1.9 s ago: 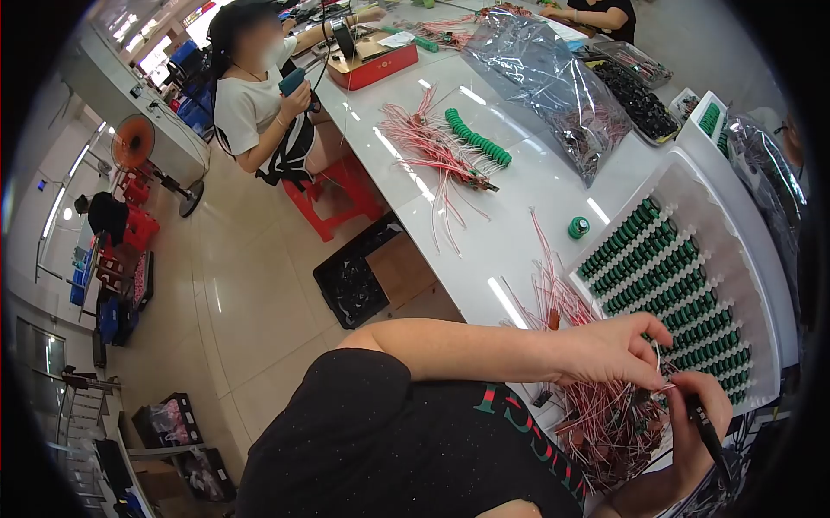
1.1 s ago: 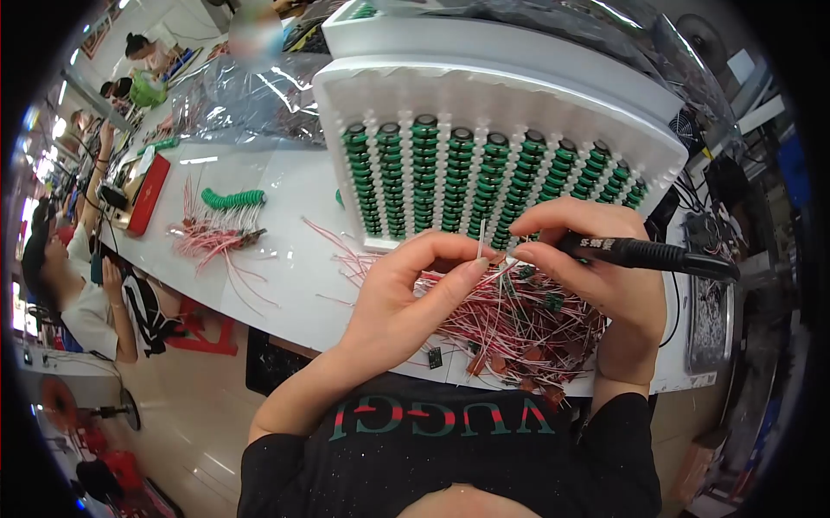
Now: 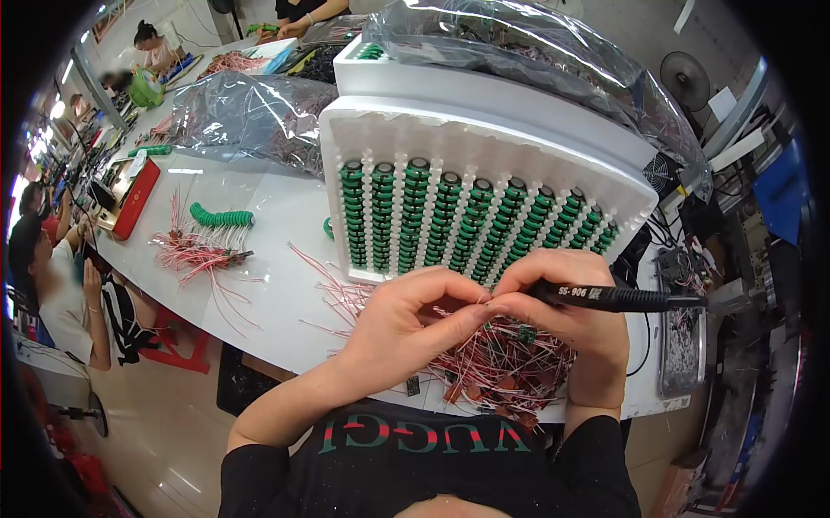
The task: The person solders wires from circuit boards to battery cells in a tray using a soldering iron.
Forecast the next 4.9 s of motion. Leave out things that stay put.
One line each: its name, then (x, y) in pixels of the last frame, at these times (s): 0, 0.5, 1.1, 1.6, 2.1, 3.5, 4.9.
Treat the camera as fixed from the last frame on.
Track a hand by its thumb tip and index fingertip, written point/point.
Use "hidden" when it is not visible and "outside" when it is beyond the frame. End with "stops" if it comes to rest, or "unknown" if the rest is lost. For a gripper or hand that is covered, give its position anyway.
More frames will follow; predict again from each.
black soldering iron: (597, 298) (630, 259) (626, 183) (612, 173) (610, 171) stops
small circuit board with red and white wires: (490, 299) (529, 275) (523, 278) (523, 272) (524, 271) (528, 269) (512, 272)
left hand: (480, 313)/(485, 300) (496, 284)/(501, 282) (519, 218)/(526, 224) (517, 212)/(526, 219) (518, 210)/(527, 218) (516, 205)/(527, 215) (505, 213)/(512, 214)
right hand: (500, 307)/(513, 291) (550, 275)/(558, 262) (666, 170)/(647, 163) (644, 153)/(627, 154) (635, 147)/(620, 151) (627, 138)/(614, 147) (638, 136)/(621, 143)

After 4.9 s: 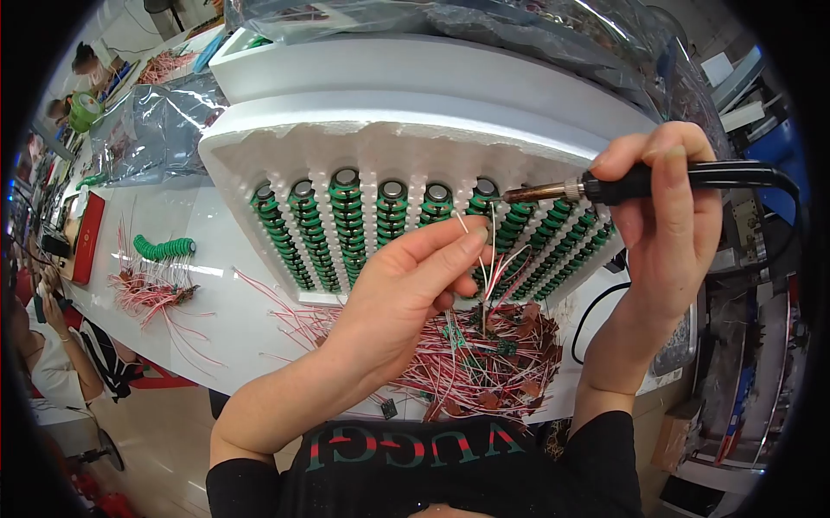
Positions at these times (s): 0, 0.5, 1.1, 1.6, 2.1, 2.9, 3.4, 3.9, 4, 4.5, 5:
black soldering iron: (628, 184) (616, 178) (615, 174) (616, 174) (614, 174) (612, 172) (613, 172) (614, 173) (614, 174) (653, 198) (670, 208)
small circuit board with red and white wires: (484, 315) (506, 310) (498, 312) (500, 311) (499, 312) (500, 311) (500, 311) (499, 313) (499, 313) (499, 310) (472, 324)
left hand: (471, 238)/(481, 229) (474, 234)/(492, 234) (474, 227)/(493, 236) (475, 227)/(495, 232) (475, 227)/(495, 233) (479, 224)/(497, 234) (478, 224)/(496, 234) (478, 226)/(496, 233) (477, 227)/(496, 234) (482, 234)/(493, 232) (504, 237)/(505, 229)
right hand: (679, 145)/(651, 149) (661, 133)/(637, 141) stops

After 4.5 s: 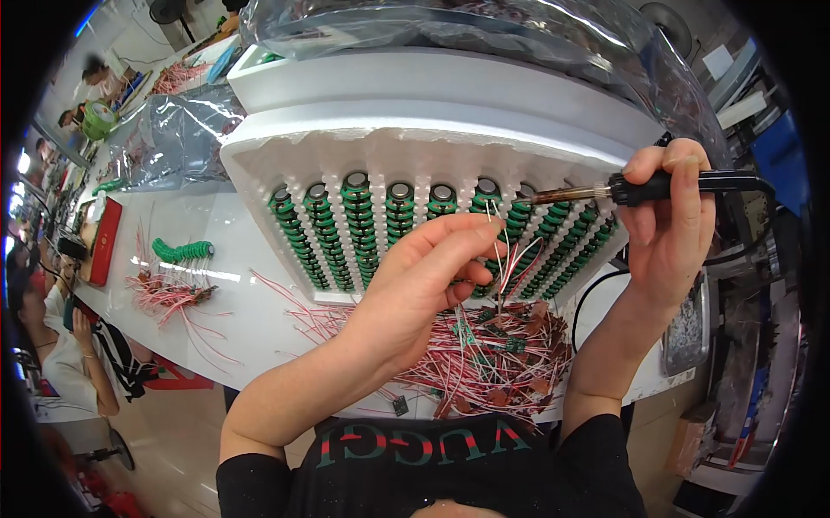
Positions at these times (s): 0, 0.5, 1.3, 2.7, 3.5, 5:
black soldering iron: (645, 188) (664, 197) (657, 176) (669, 304) (664, 313) (664, 300)
small circuit board with red and white wires: (501, 302) (476, 315) (189, 304) hidden hidden hidden
round green battery cell: (486, 189) (490, 192) (188, 263) hidden hidden hidden
gray translucent plastic bag of parts: (175, 140) (175, 140) (175, 140) (138, 186) (178, 104) (223, 191)
left hand: (482, 229)/(494, 229) (503, 231)/(506, 225) (180, 288)/(185, 286) (186, 191)/(196, 185) (244, 198)/(218, 160) (180, 322)/(176, 296)
right hand: (691, 160)/(667, 161) (705, 177)/(685, 163) (692, 181)/(677, 162) (730, 291)/(704, 287) (719, 300)/(700, 288) (716, 289)/(700, 274)

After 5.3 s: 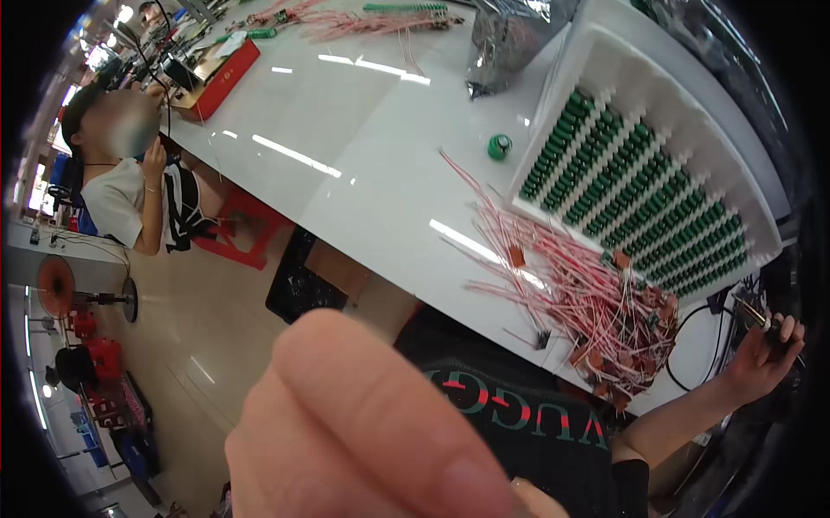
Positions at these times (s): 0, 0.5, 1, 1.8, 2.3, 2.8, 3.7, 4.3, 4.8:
black soldering iron: (773, 334) (777, 334) (765, 317) (765, 319) (767, 335) (767, 336) (758, 324) (695, 360) (682, 370)
small circuit board with red and white wires: hidden hidden hidden hidden (528, 234) (512, 242) (532, 269) (622, 324) (623, 319)
left hand: outside (591, 449)/(612, 459) (518, 277)/(525, 263) (508, 262)/(514, 242) (509, 238)/(517, 219) (505, 242)/(507, 202) (518, 254)/(526, 240) (611, 332)/(624, 301) (600, 318)/(618, 292)

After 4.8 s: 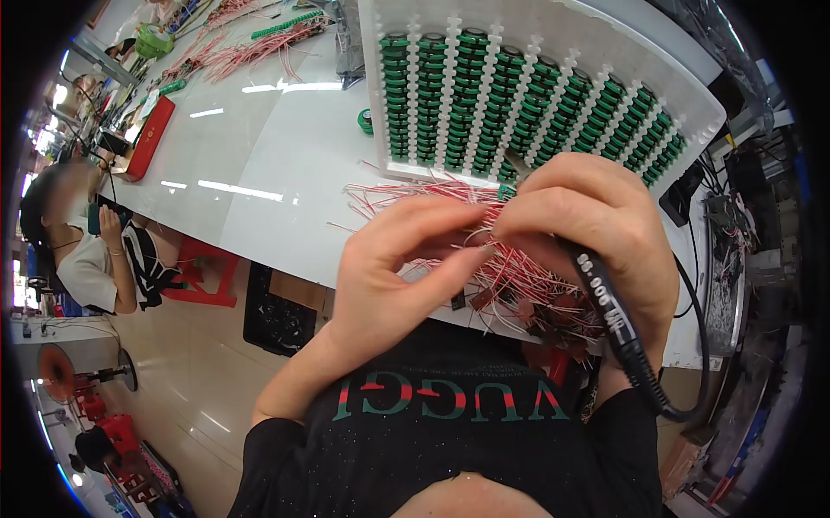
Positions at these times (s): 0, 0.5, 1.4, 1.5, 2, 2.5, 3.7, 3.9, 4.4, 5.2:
black soldering iron: (594, 282) (636, 290) (645, 194) (652, 183) (659, 187) (667, 159) (659, 176) (652, 188) (608, 260) (638, 206)
small circuit board with red and white wires: (477, 238) (152, 205) (517, 158) (523, 158) (539, 164) (556, 162) (549, 149) (540, 154) (503, 194) (519, 192)
left hand: (457, 247)/(468, 210) (172, 230)/(152, 212) (503, 172)/(485, 100) (509, 172)/(490, 96) (516, 202)/(501, 117) (526, 197)/(520, 114) (469, 177)/(487, 115) (470, 183)/(472, 133) (456, 165)/(484, 165) (508, 218)/(514, 193)
right hand: (522, 249)/(519, 221) (552, 268)/(554, 239) (545, 180)/(549, 144) (552, 179)/(552, 146) (564, 169)/(564, 110) (575, 169)/(567, 126) (566, 160)/(570, 130) (558, 168)/(567, 138) (526, 213)/(531, 184) (542, 186)/(552, 169)

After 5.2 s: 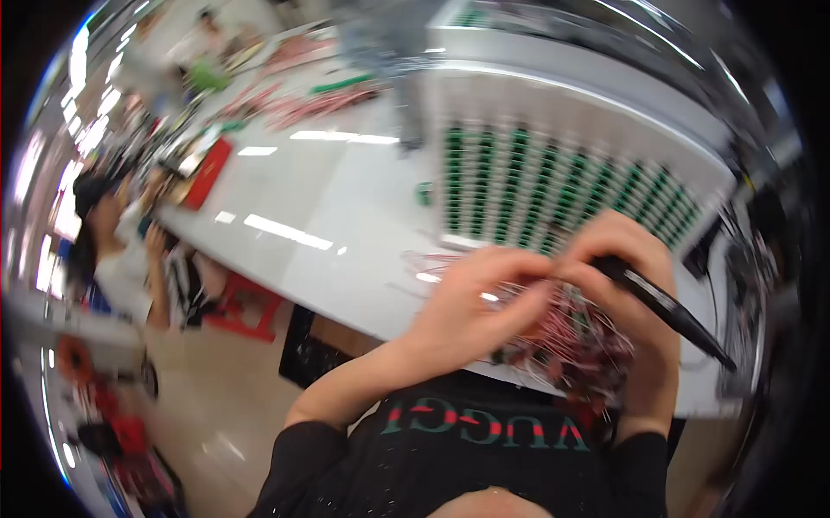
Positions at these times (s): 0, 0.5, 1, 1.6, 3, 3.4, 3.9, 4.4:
black soldering iron: (638, 287) (627, 284) (642, 260) (644, 274) (657, 132) stops
small circuit board with red and white wires: (551, 278) (561, 291) (558, 307) (525, 319) (606, 223) stops
left hand: (542, 297)/(548, 277) (545, 295)/(550, 283) (550, 259)/(553, 256) (537, 285)/(542, 274) (578, 167)/(581, 176) stops
right hand: (568, 276)/(576, 262) (562, 275)/(569, 256) (572, 255)/(579, 239) (582, 272)/(587, 255) (679, 116)/(665, 119) unknown

